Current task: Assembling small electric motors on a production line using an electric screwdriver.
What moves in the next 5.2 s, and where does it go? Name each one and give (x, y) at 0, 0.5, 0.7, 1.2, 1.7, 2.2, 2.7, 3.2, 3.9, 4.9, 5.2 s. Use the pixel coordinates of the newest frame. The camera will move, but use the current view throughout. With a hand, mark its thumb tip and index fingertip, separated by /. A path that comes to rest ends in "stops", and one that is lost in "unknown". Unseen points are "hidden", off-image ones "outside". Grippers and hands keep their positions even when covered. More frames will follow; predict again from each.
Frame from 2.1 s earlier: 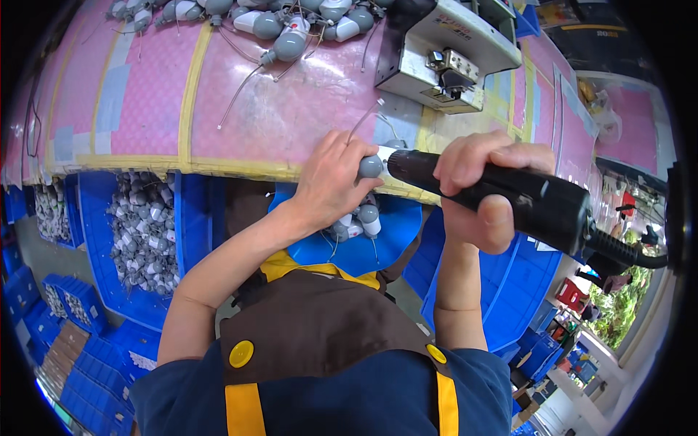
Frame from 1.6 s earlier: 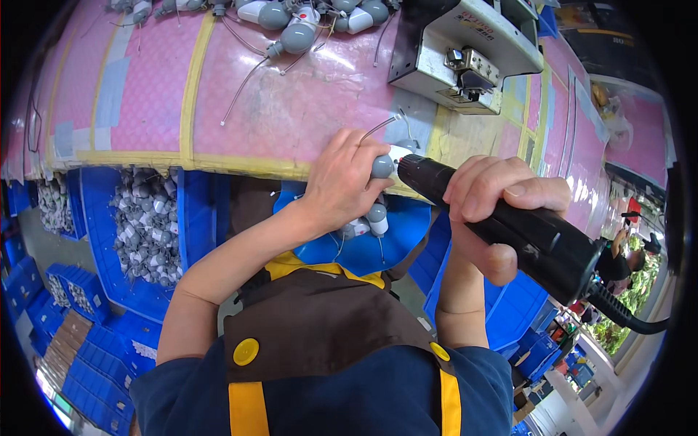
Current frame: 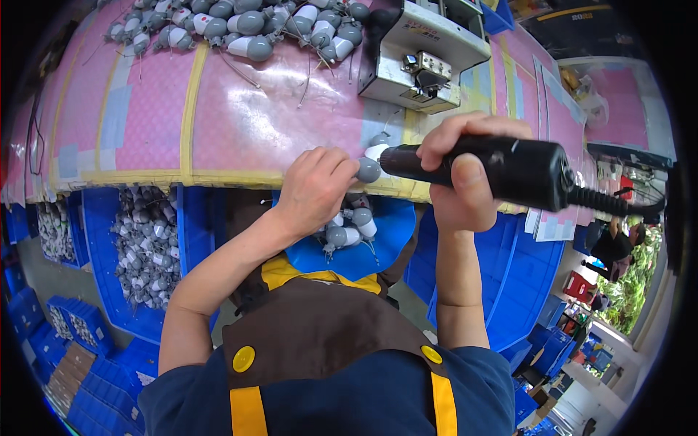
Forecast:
black electric screwdriver: (480, 167) (467, 167) (470, 167) (562, 137) (540, 116) (507, 183) (470, 157) (466, 175) (528, 54) (538, 119) (526, 163)
gray and white plastic toy body: (340, 46) (340, 46) (340, 46) (340, 46) (361, 75) (369, 156) (364, 157) (364, 157) hidden hidden hidden
gray and white plastic toy body: hidden hidden hidden hidden hidden (327, 50) (327, 50) (327, 50) (333, 53) (397, 154) (393, 154)
left hand: (350, 181)/(353, 168) (347, 184)/(353, 168) (349, 182)/(352, 169) (350, 99)/(354, 79) (350, 95)/(358, 69) (359, 175)/(356, 148) (361, 183)/(360, 156) (360, 180)/(359, 154) (314, 53)/(328, 39) (380, 170)/(379, 143) (381, 172)/(383, 141)
right hand: (465, 159)/(484, 116) (454, 198)/(477, 138) (453, 202)/(478, 138) (583, 114)/(575, 80) (542, 84)/(538, 67) (504, 181)/(531, 130) (469, 174)/(483, 123) (461, 206)/(475, 145) (541, 7)/(529, 10) (548, 89)/(540, 66) (541, 151)/(540, 108)

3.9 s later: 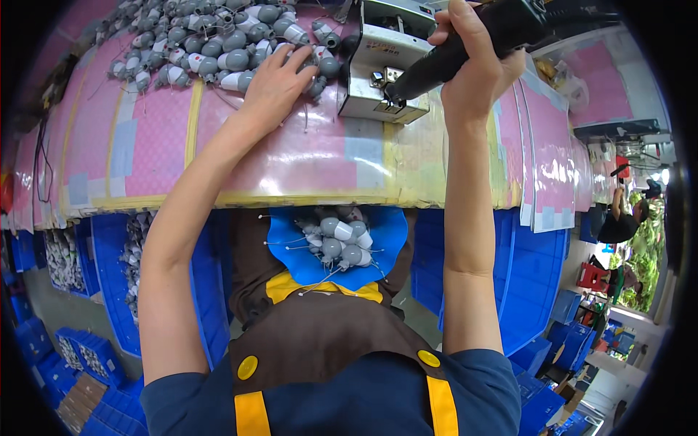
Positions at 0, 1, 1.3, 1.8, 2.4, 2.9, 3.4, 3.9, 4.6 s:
black electric screwdriver: (469, 46) (488, 100) (480, 140) (444, 147) (448, 160) (518, 108) (486, 104) (464, 167) (437, 167)
gray and white plastic toy body: (313, 80) (377, 161) (374, 162) (367, 161) (370, 161) hidden hidden hidden hidden
gray and white plastic toy body: hidden (283, 125) (283, 125) (283, 125) (283, 125) (290, 127) (320, 148) (363, 173) (359, 168)
left hand: (298, 81)/(309, 68) (368, 181)/(363, 156) (370, 183)/(367, 154) (366, 191)/(365, 163) (370, 187)/(368, 161) (309, 200)/(314, 162) (312, 169)/(312, 154) (348, 183)/(343, 178) (345, 186)/(342, 182)
right hand: outside/(464, 6) (491, 70)/(482, 53) (490, 125)/(485, 89) (433, 155)/(442, 115) (433, 170)/(451, 128) (528, 77)/(524, 56) (479, 74)/(474, 56) (464, 168)/(473, 119) (452, 208)/(458, 150)

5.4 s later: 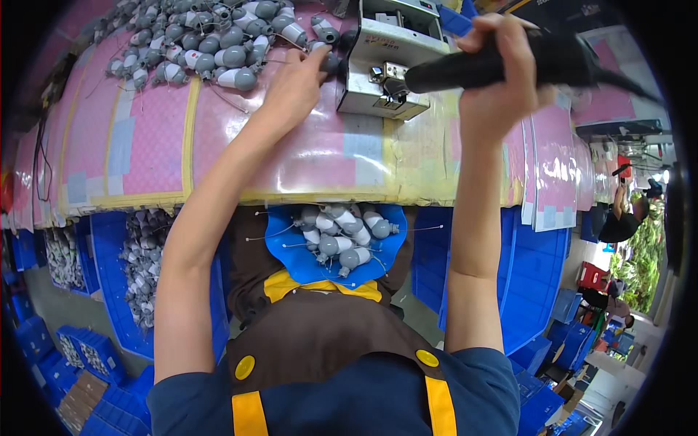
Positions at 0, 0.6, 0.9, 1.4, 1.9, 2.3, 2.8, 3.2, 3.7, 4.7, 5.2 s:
black electric screwdriver: (504, 65) (463, 142) (435, 147) (409, 144) (404, 147) (417, 170) (482, 48) (487, 111) (465, 170) (431, 155) (434, 186)
gray and white plastic toy body: (325, 59) (339, 164) (339, 166) (335, 162) (335, 161) (341, 173) hidden hidden hidden hidden hidden
gray and white plastic toy body: hidden (318, 67) (318, 67) (318, 67) (318, 67) (318, 67) (324, 75) (322, 140) (362, 166) (361, 167) (342, 214)
left hand: (324, 85)/(329, 67) (334, 188)/(337, 159) (339, 189)/(338, 162) (340, 193)/(338, 163) (343, 195)/(340, 165) (343, 204)/(343, 176) (332, 60)/(321, 53) (325, 149)/(316, 123) (356, 185)/(356, 157) (359, 192)/(355, 159) (348, 192)/(336, 175)
right hand: (525, 50)/(508, 33) (474, 130)/(471, 85) (437, 142)/(439, 92) (396, 170)/(422, 108) (410, 192)/(427, 123) (411, 199)/(430, 138) (490, 3)/(484, 2) (490, 79)/(492, 61) (465, 169)/(487, 116) (449, 189)/(448, 132) (430, 194)/(425, 151)

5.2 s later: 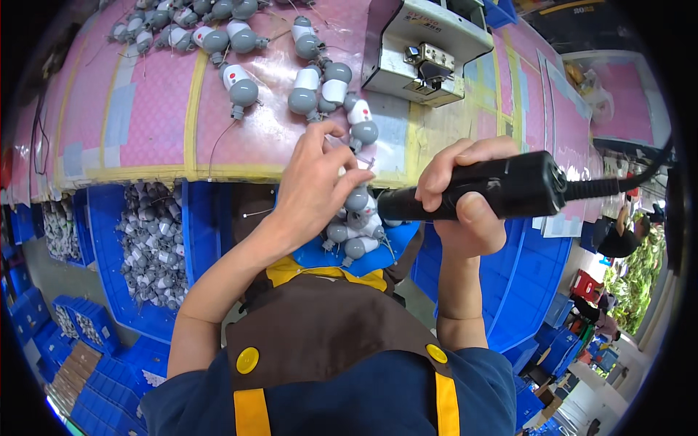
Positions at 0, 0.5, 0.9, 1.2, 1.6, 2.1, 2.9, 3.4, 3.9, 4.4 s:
black electric screwdriver: (474, 193) (527, 57) (519, 162) (485, 147) (477, 139) (477, 160) (522, 210) (507, 201) (570, 120) (531, 72)
gray and white plastic toy body: (361, 121) (373, 136) (376, 149) (376, 152) (376, 154) (376, 153) (364, 210) (363, 210) hidden hidden
gray and white plastic toy body: (335, 85) (335, 85) (335, 85) (335, 85) (335, 85) (335, 85) (335, 85) (335, 85) (346, 68) (380, 151)
left hand: (365, 178)/(355, 159) (366, 166)/(372, 136) (356, 173)/(362, 150) (358, 174)/(363, 153) (355, 177)/(361, 157) (357, 174)/(362, 155) (344, 239)/(355, 231) (344, 260)/(363, 252) (360, 89)/(352, 63) (372, 166)/(371, 133)
right hand: (470, 202)/(467, 151) (589, 51)/(565, 29) (533, 152)/(533, 96) (465, 132)/(483, 91) (489, 149)/(495, 104) (479, 179)/(496, 123) (551, 217)/(557, 170) (523, 197)/(532, 159) (603, 108)/(591, 74) (546, 16)/(538, 15)

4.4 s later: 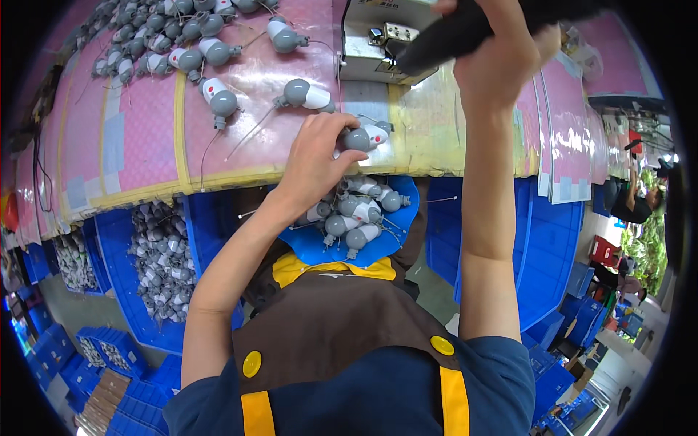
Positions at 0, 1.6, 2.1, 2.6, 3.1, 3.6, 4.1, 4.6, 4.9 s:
black electric screwdriver: (485, 22) (465, 139) (515, 158) (498, 146) (513, 127) (458, 14) (484, 101) (453, 108) (449, 107)
gray and white plastic toy body: (364, 137) (364, 135) (359, 211) (356, 212) hidden hidden hidden hidden hidden
gray and white plastic toy body: (306, 95) (306, 95) (306, 95) (306, 95) (306, 95) (355, 116) (361, 134) (364, 141) (364, 140)
left hand: (359, 154)/(353, 122) (364, 149)/(355, 126) (351, 222)/(357, 209) (354, 229)/(353, 199) (334, 175)/(335, 149) (348, 134)/(357, 113) (355, 155)/(355, 126) (357, 162)/(358, 131) (356, 163)/(358, 132)
right hand: outside (468, 139)/(483, 89) (525, 150)/(515, 103) (494, 126)/(490, 104) (530, 107)/(517, 84) outside (469, 80)/(472, 43) (424, 105)/(441, 67) (439, 118)/(446, 70)

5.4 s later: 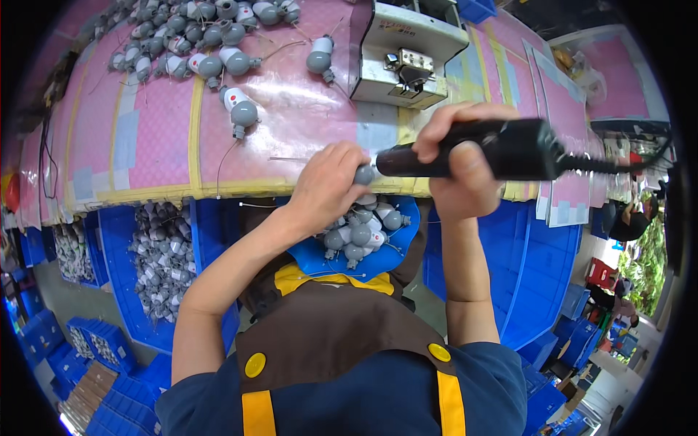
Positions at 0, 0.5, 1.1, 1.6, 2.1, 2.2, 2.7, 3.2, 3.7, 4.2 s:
black electric screwdriver: (469, 155) (492, 38) (485, 153) (447, 145) (448, 171) (458, 177) (494, 39) (488, 165) (471, 153) (456, 149)
gray and white plastic toy body: (320, 56) (318, 61) (363, 161) (363, 165) (363, 163) (365, 171) hidden hidden hidden hidden
gray and white plastic toy body: (240, 107) (240, 107) (240, 107) (240, 107) (240, 107) (240, 107) (248, 113) (370, 155) stops
left hand: (360, 189)/(363, 163) (315, 88)/(329, 74) (347, 170)/(344, 165) (349, 175)/(345, 171) (349, 173)/(344, 169) (351, 182)/(345, 177) (267, 134)/(261, 106) (364, 172)/(357, 153) (367, 177)/(362, 155) (365, 178)/(362, 155)
right hand: (470, 149)/(474, 106) outside (462, 143)/(477, 90) (441, 159)/(448, 110) (420, 205)/(453, 142) (450, 188)/(476, 133) outside (497, 157)/(502, 101) (475, 153)/(499, 95) (447, 163)/(469, 108)

